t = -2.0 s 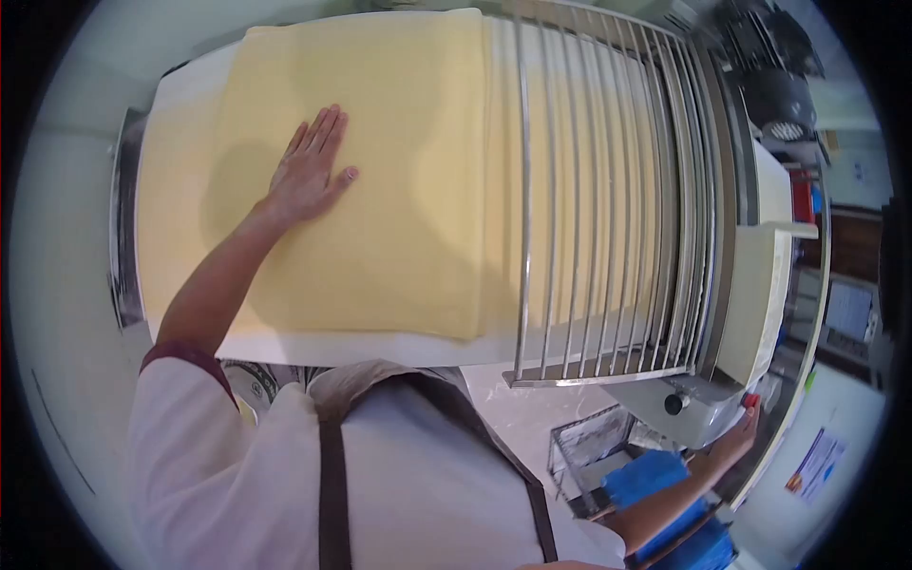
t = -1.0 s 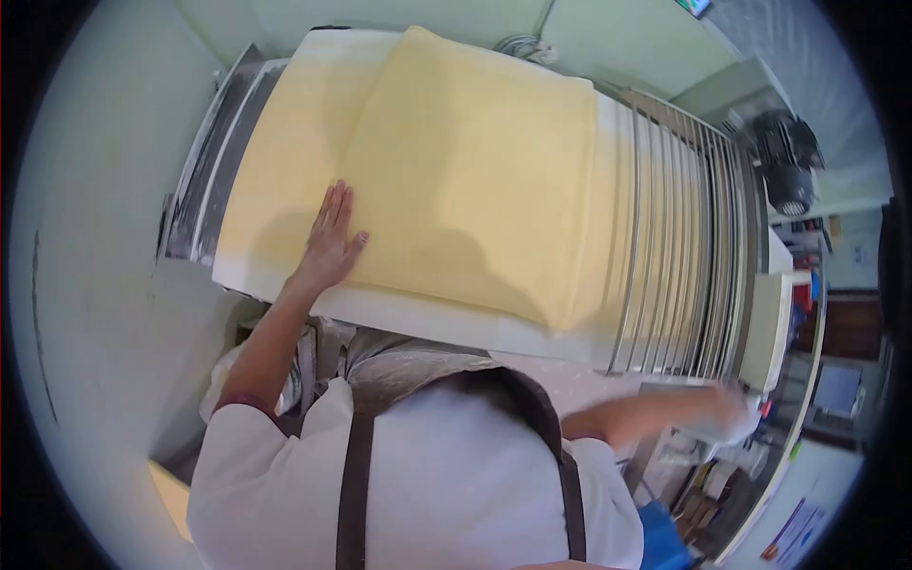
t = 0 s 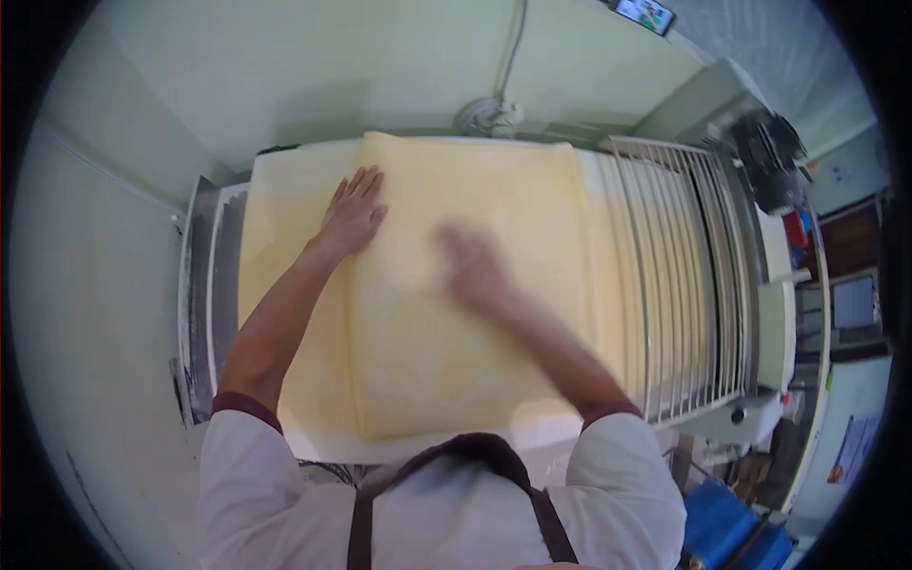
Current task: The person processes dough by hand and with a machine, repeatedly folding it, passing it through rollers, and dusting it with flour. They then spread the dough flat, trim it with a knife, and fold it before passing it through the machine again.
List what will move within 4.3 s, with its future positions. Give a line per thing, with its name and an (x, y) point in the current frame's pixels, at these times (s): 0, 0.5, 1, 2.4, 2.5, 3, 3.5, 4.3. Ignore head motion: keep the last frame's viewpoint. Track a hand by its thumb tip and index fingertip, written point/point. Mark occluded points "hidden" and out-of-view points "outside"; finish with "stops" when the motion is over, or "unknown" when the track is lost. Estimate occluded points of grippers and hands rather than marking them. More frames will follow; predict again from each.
large yellow dough sheet: (470, 292) (459, 280) (462, 282) (459, 287) (467, 288) (475, 276) (452, 293) (466, 290)
left hand: (382, 210)/(377, 175) (397, 146)/(390, 140) (400, 147)/(397, 139) (423, 117)/(421, 107) (478, 139)/(479, 126) (589, 141)/(568, 146) (593, 207)/(584, 171) (579, 162)/(568, 154)
right hand: (448, 285)/(449, 244) (413, 149)/(416, 137) (419, 147)/(431, 139) (536, 159)/(554, 142) (570, 172)/(591, 155) (588, 225)/(582, 218) (599, 362)/(602, 331) (595, 394)/(605, 382)

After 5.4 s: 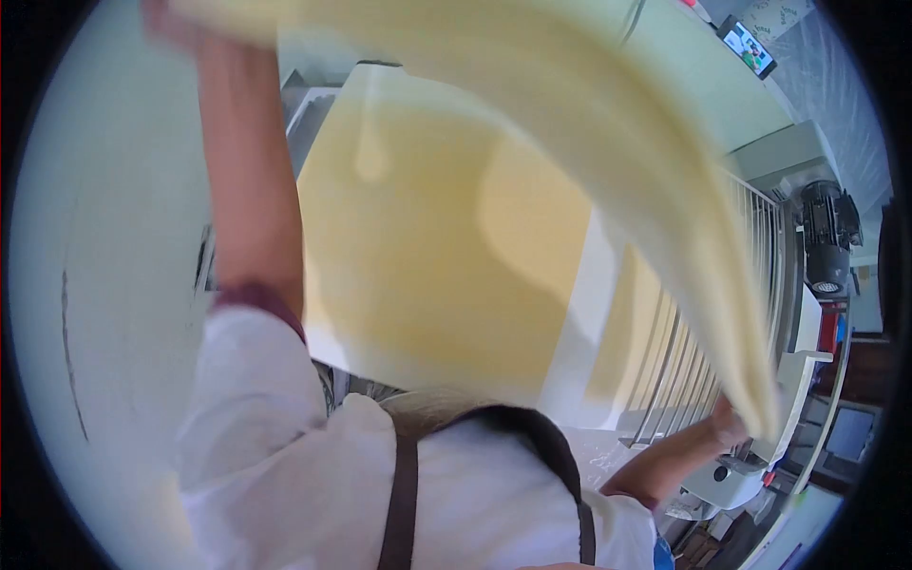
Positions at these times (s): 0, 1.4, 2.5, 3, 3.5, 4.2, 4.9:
large yellow dough sheet: (584, 121) (508, 263) (517, 250) (518, 250) (505, 245) (527, 256) (527, 256)
left hand: (153, 57)/(185, 62) (370, 236)/(354, 233) (414, 146)/(407, 159) (425, 122)/(425, 131) (379, 93)/(382, 106) (495, 216)/(479, 176) (602, 409)/(623, 377)
right hand: (723, 381)/(727, 373) (621, 334)/(637, 333) (652, 222)/(644, 223) (656, 197)/(648, 197) (667, 193)/(665, 195) (809, 388)/(814, 382) (812, 442)/(813, 439)

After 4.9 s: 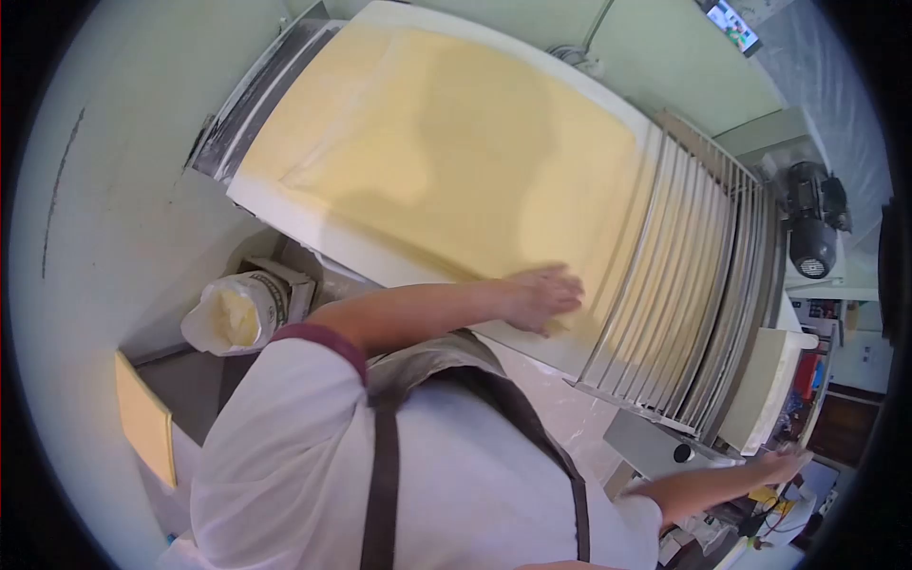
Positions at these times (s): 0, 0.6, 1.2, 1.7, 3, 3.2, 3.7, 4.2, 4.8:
left hand: (547, 326)/(573, 293) (298, 152)/(279, 134) (576, 346)/(578, 314) (628, 505)/(629, 494) (661, 505)/(654, 499) (659, 504)/(653, 497) stops
right hand: (791, 439)/(792, 438) (707, 382)/(712, 371) (735, 443)/(741, 435) (742, 449)/(735, 436) (731, 499)/(735, 499) (720, 498)/(721, 486) (683, 512)/(688, 493) (666, 484)/(672, 462) (667, 497)/(676, 470)

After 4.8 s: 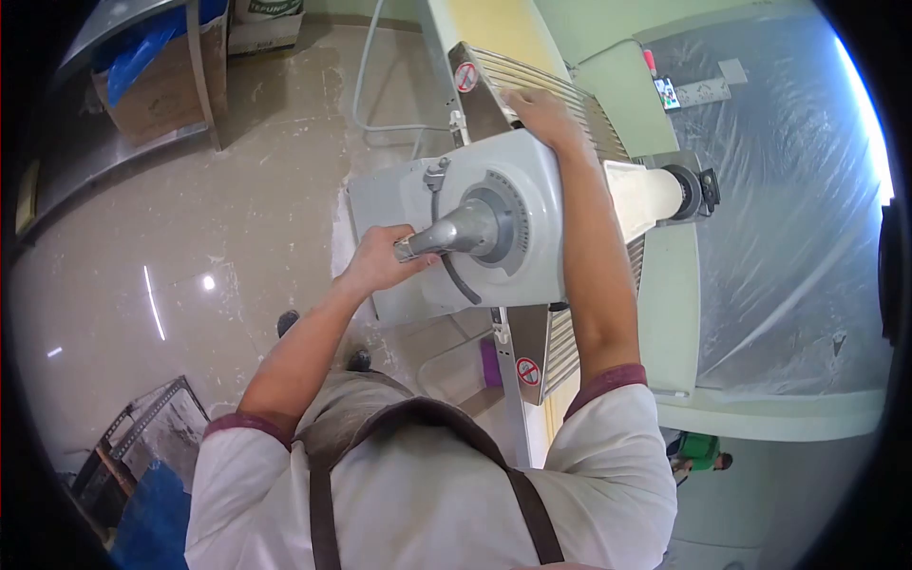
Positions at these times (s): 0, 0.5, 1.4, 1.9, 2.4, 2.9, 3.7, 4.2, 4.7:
left hand: (436, 259)/(420, 246) (426, 234)/(410, 221) (445, 236)/(408, 225) (443, 237)/(416, 227) (441, 258)/(420, 248) (429, 252)/(414, 237) (602, 177)/(593, 140) (501, 72)/(492, 59) (523, 84)/(506, 68)
right hand: (507, 98)/(521, 100) (599, 375)/(606, 366) (553, 372)/(559, 353) (573, 311)/(581, 289) (599, 283)/(583, 261) (645, 227)/(642, 212) (673, 271)/(672, 278) (603, 492)/(603, 496) (592, 457)/(591, 458)

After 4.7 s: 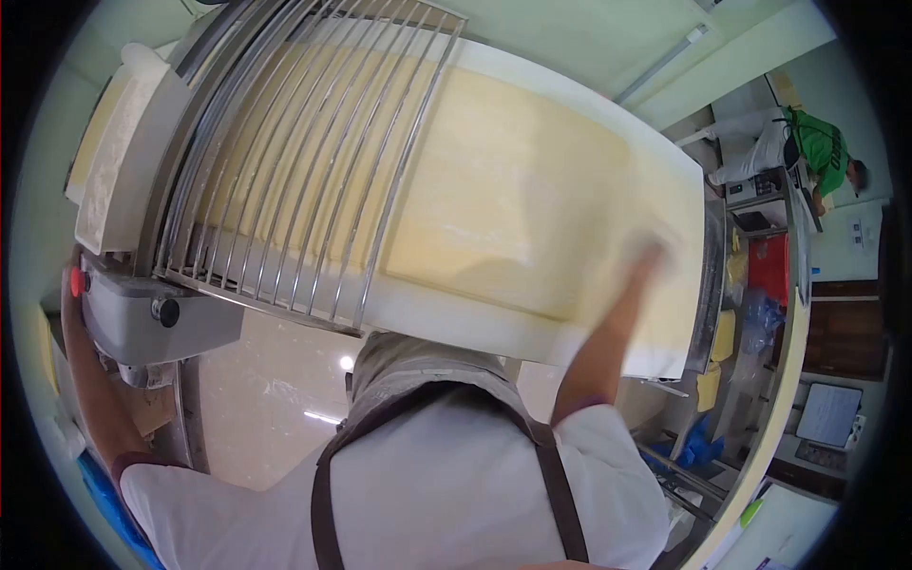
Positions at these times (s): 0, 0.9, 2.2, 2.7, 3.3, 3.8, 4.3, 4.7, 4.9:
gray metal sheeter adjustment lever: (147, 375) (147, 375) (147, 375) (147, 375) (149, 357) (127, 373) stops
left hand: (78, 249)/(81, 242) (77, 244)/(81, 239) (83, 249)/(89, 244) (111, 362)/(129, 351) (155, 369)/(152, 365) (101, 378)/(90, 355) (74, 256)/(84, 250) stops
right hand: (650, 239)/(653, 237) (698, 290)/(701, 292) (631, 278)/(658, 285) (469, 276)/(512, 256) (411, 268)/(440, 241) (422, 224)/(441, 197) (253, 91)/(258, 59) (375, 49)/(386, 23) (333, 180)/(328, 140)

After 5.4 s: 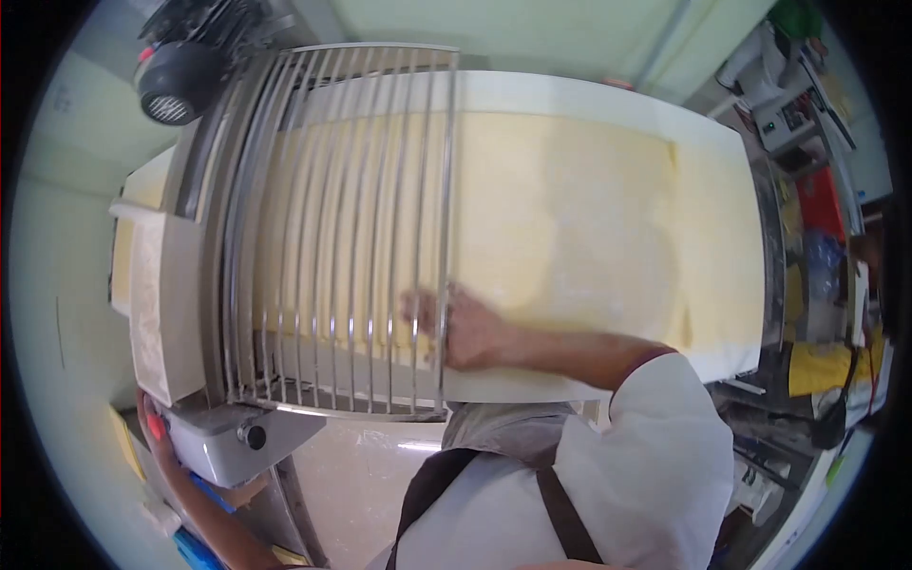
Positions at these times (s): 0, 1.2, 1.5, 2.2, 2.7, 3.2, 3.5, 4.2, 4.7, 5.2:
gray metal sheeter adjustment lever: (225, 479) (225, 479) (225, 479) (225, 479) (223, 484) (234, 473) (230, 477) (226, 481) (199, 463) hidden
left hand: (143, 398)/(143, 386) (145, 396)/(149, 383) (146, 397)/(151, 386) (145, 400)/(150, 391) (226, 472)/(221, 453) (252, 464)/(248, 461) (247, 466)/(241, 464) (251, 479)/(240, 464) (145, 339)/(138, 325) (127, 257)/(124, 242)
right hand: (445, 278)/(436, 244) (470, 366)/(460, 354) (429, 189)/(416, 167) (471, 217)/(467, 180) (232, 408)/(232, 388) (224, 403)/(227, 403) (224, 407)/(226, 395) (166, 336)/(168, 321) (172, 254)/(192, 201) (146, 289)/(148, 276)

